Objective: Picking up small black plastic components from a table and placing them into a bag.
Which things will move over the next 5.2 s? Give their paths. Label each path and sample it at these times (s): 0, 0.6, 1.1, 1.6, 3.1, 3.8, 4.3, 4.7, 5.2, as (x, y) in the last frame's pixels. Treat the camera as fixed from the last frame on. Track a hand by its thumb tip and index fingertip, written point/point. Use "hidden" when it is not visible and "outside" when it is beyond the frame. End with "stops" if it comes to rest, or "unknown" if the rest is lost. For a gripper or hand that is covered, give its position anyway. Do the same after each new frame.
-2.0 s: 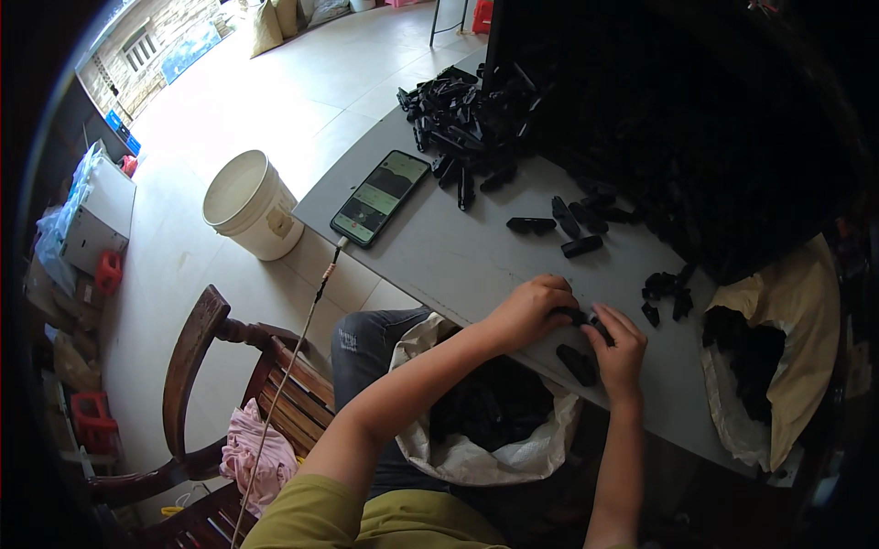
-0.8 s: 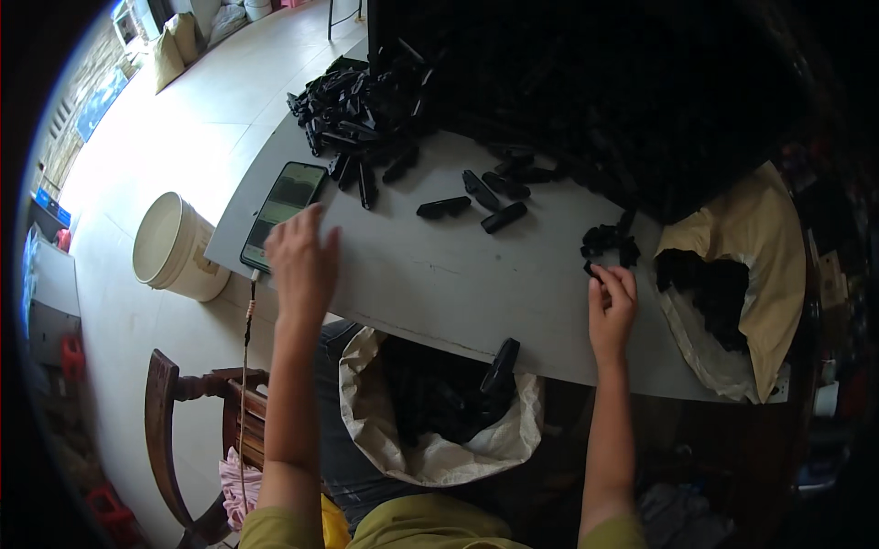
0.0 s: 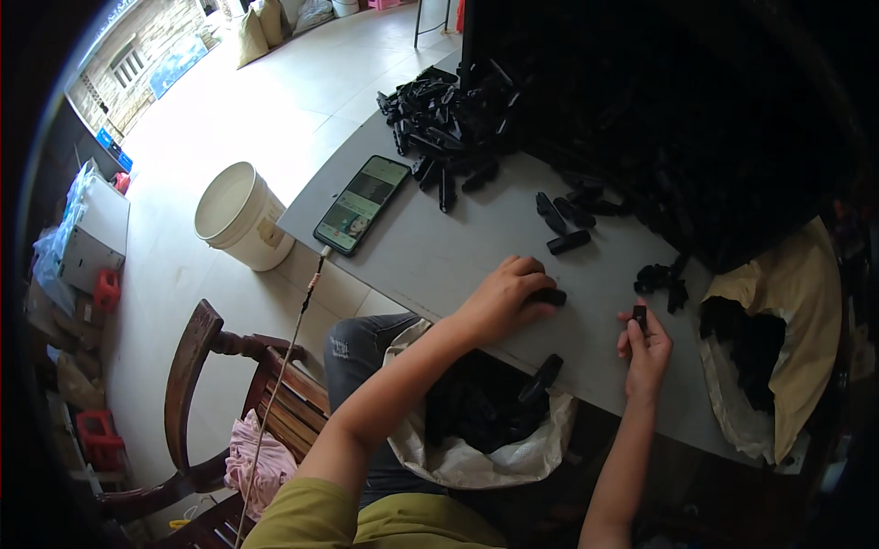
long black plastic housing: (545, 295) (541, 318) (541, 326) (542, 343) (542, 343) (542, 343) (542, 343) (542, 343) hidden
long black plastic housing: (567, 243) (567, 243) (567, 243) (577, 265) (604, 336) (604, 336) (604, 336) (604, 336) hidden
long black plastic housing: (551, 213) (551, 213) (551, 213) (551, 213) (615, 274) (566, 308) (570, 309) (569, 308) hidden
small black plastic cap: (639, 317) (582, 335) hidden hidden hidden hidden hidden hidden hidden
small black plastic cap: hidden hidden hidden hidden (669, 299) (602, 305) (619, 320) (600, 322) hidden
left hand: (546, 304)/(554, 283) (535, 329)/(547, 310) (529, 333)/(540, 315) (559, 263)/(560, 251) (600, 280)/(606, 272) (560, 316)/(570, 301) (556, 315)/(565, 300) (554, 317)/(562, 299) (537, 231)/(549, 217)
right hand: (631, 320)/(637, 296) (564, 336)/(570, 311) (570, 327)/(575, 306) (631, 300)/(637, 288) (656, 315)/(660, 289) (605, 315)/(609, 297) (601, 327)/(604, 307) (579, 324)/(582, 305) (672, 332)/(686, 325)

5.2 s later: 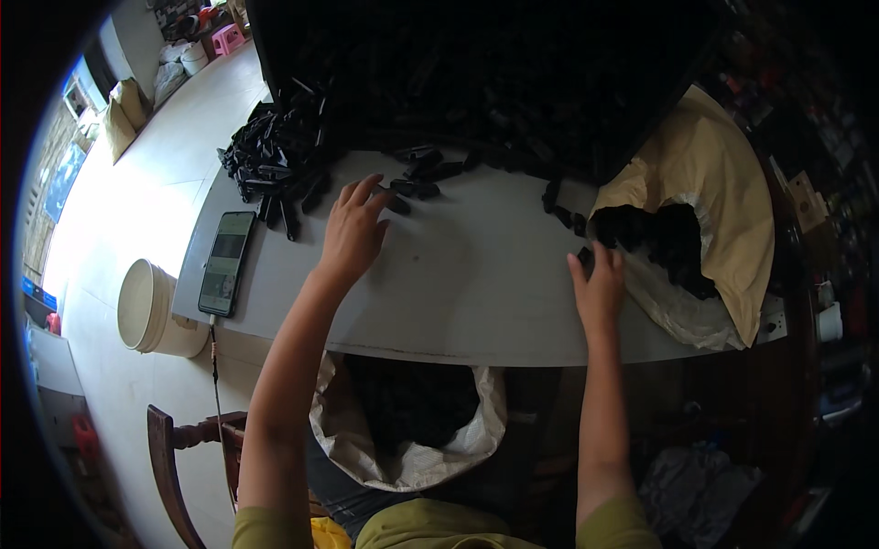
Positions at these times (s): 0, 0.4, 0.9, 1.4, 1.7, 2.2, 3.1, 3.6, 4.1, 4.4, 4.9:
long black plastic housing: (393, 202) (444, 268) (451, 295) hidden hidden hidden hidden hidden hidden hidden hidden
small black plastic cap: (585, 258) (528, 268) (493, 299) hidden hidden hidden hidden hidden hidden hidden hidden
long black plastic housing: hidden hidden hidden hidden hidden hidden hidden hidden (409, 306) (403, 308) (448, 341)
left hand: (385, 222)/(391, 204) (434, 264)/(429, 248) (440, 301)/(446, 284) (427, 240)/(430, 205) (456, 206)/(453, 157) (457, 254)/(465, 198) (494, 322)/(508, 273) (440, 321)/(442, 266) (401, 324)/(414, 300) (393, 329)/(403, 306) (424, 344)/(430, 326)
right hand: (572, 261)/(585, 249) (522, 276)/(517, 257) (480, 308)/(480, 286) (533, 199)/(554, 176) (500, 190)/(520, 169) (459, 219)/(469, 195) (566, 247)/(585, 229) (521, 240)/(525, 218) (513, 328)/(492, 312) (483, 353)/(490, 333) (464, 357)/(470, 340)

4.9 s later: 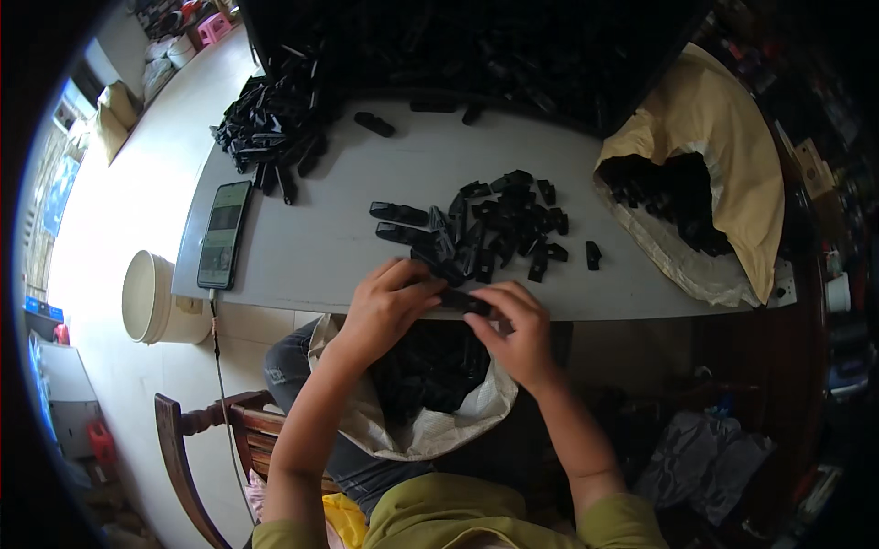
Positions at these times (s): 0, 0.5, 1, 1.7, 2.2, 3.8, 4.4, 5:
long black plastic housing: (455, 298) (439, 306) (444, 325) hidden hidden hidden hidden hidden
long black plastic housing: (437, 268) (437, 268) (437, 268) (441, 303) (442, 327) hidden hidden hidden
long black plastic housing: (404, 235) (404, 235) (404, 235) (404, 235) (404, 235) (436, 299) hidden hidden
left hand: (429, 302)/(436, 282) (418, 317)/(426, 299) (431, 324)/(434, 297) (426, 314)/(430, 291) (420, 310)/(428, 285) (438, 312)/(439, 289) (431, 303)/(444, 278) (439, 289)/(442, 263)
right hand: (472, 314)/(478, 296) (465, 319)/(461, 295) (536, 261)/(553, 249) (468, 317)/(469, 293) (463, 303)/(475, 282) (465, 309)/(466, 284) (530, 283)/(544, 262) (534, 273)/(538, 249)

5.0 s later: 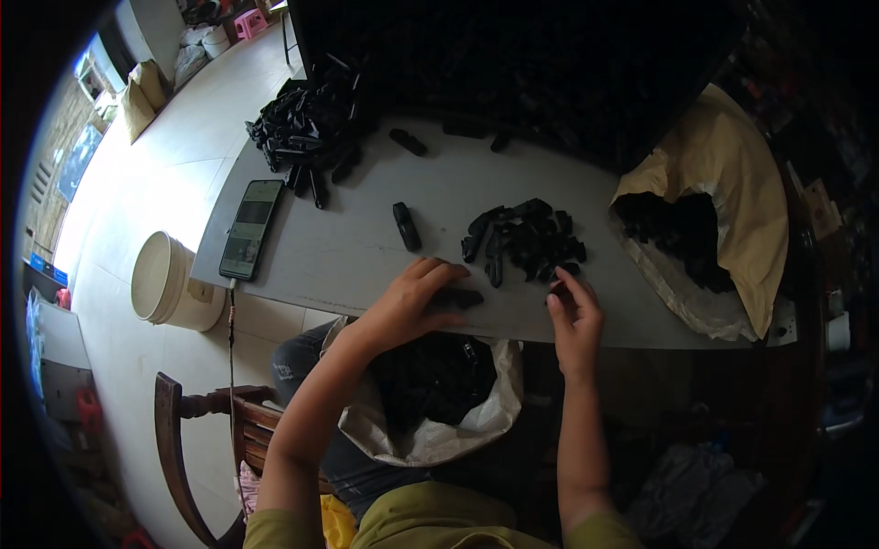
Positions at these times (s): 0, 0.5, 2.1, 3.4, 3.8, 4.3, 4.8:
long black plastic housing: hidden hidden hidden (468, 290) (489, 298) (490, 316) (471, 323)
left hand: (456, 304)/(461, 280) (451, 312)/(458, 292) (453, 304)/(463, 284) (461, 291)/(467, 267) (476, 305)/(483, 292) (487, 325)/(495, 306) (358, 292)/(356, 262)
right hand: (546, 297)/(552, 275) (496, 312)/(502, 290) (519, 298)/(519, 270) (545, 306)/(543, 283) (515, 310)/(521, 297) (530, 250)/(539, 239) (523, 271)/(526, 257)

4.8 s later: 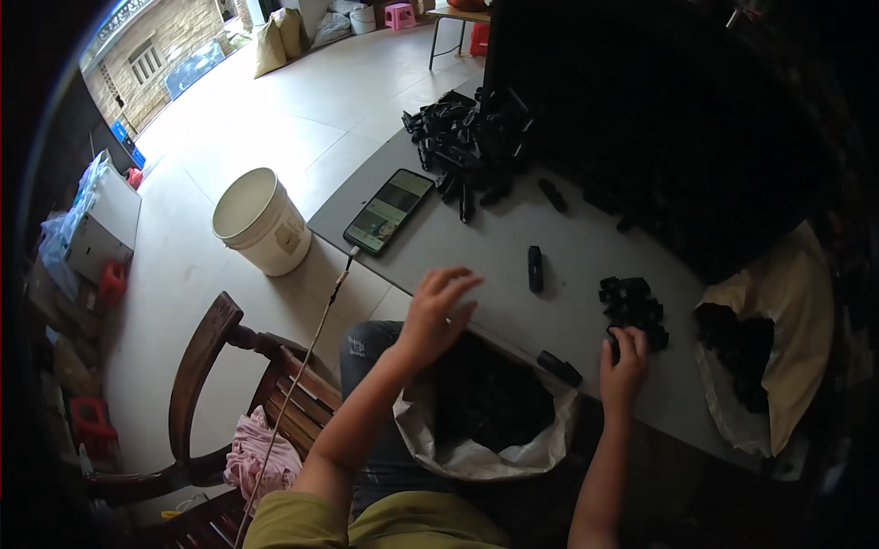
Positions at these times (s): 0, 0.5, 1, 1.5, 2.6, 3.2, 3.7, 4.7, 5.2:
long black plastic housing: (536, 269) (536, 269) (544, 296) (557, 332) hidden hidden hidden hidden hidden
long black plastic housing: (559, 368) (559, 368) (559, 368) (559, 368) (551, 339) (549, 344) hidden hidden hidden
small black plastic cap: (614, 347) (613, 347) (620, 354) (593, 334) hidden hidden hidden hidden hidden
left hand: (472, 307)/(483, 282) (454, 238)/(475, 215) (541, 326)/(547, 311) (543, 335)/(560, 324) (539, 342)/(552, 328) (511, 190)/(499, 152) (555, 281)/(563, 239) (527, 343)/(539, 310) (520, 353)/(528, 338)
right hand: (608, 341)/(614, 330) (605, 343)/(617, 330) (612, 351)/(620, 339) (579, 346)/(589, 322) (557, 358)/(567, 343) (549, 362)/(560, 345) (554, 369)/(571, 353) (580, 350)/(583, 341) (556, 373)/(567, 350)

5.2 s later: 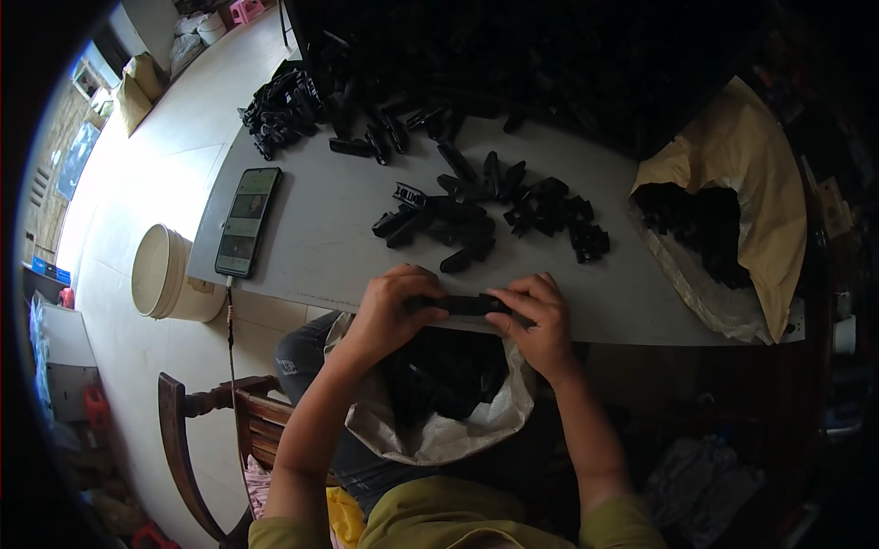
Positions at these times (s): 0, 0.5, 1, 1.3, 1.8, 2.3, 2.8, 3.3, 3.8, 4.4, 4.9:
long black plastic housing: (466, 255) (466, 255) (466, 255) (466, 255) (453, 263) (466, 295) (467, 295) (468, 306) hidden hidden hidden
small black plastic cap: hidden hidden hidden hidden (576, 264) (536, 297) (509, 316) (521, 314) hidden hidden hidden
long black plastic housing: hidden hidden hidden hidden hidden hidden hidden (463, 231) (475, 230) (462, 274) (461, 282)
small black plastic cap: hidden hidden hidden hidden hidden hidden hidden hidden (515, 219) (537, 245) (507, 285)
left hand: (437, 315)/(438, 295) (436, 317)/(436, 296) (436, 311)/(433, 292) (442, 307)/(440, 287) (458, 280)/(461, 251) (459, 304)/(462, 282) (459, 303)/(461, 283) (456, 313)/(462, 291) (465, 243)/(470, 223) (449, 283)/(453, 264) (452, 290)/(456, 271)
right hand: (487, 321)/(488, 293) (483, 318)/(479, 289) (483, 312)/(481, 282) (474, 311)/(472, 282) (579, 271)/(576, 255) (566, 264)/(560, 251) (514, 330)/(507, 307) (503, 325)/(509, 304) (530, 228)/(522, 206) (535, 258)/(535, 231) (494, 295)/(500, 272)

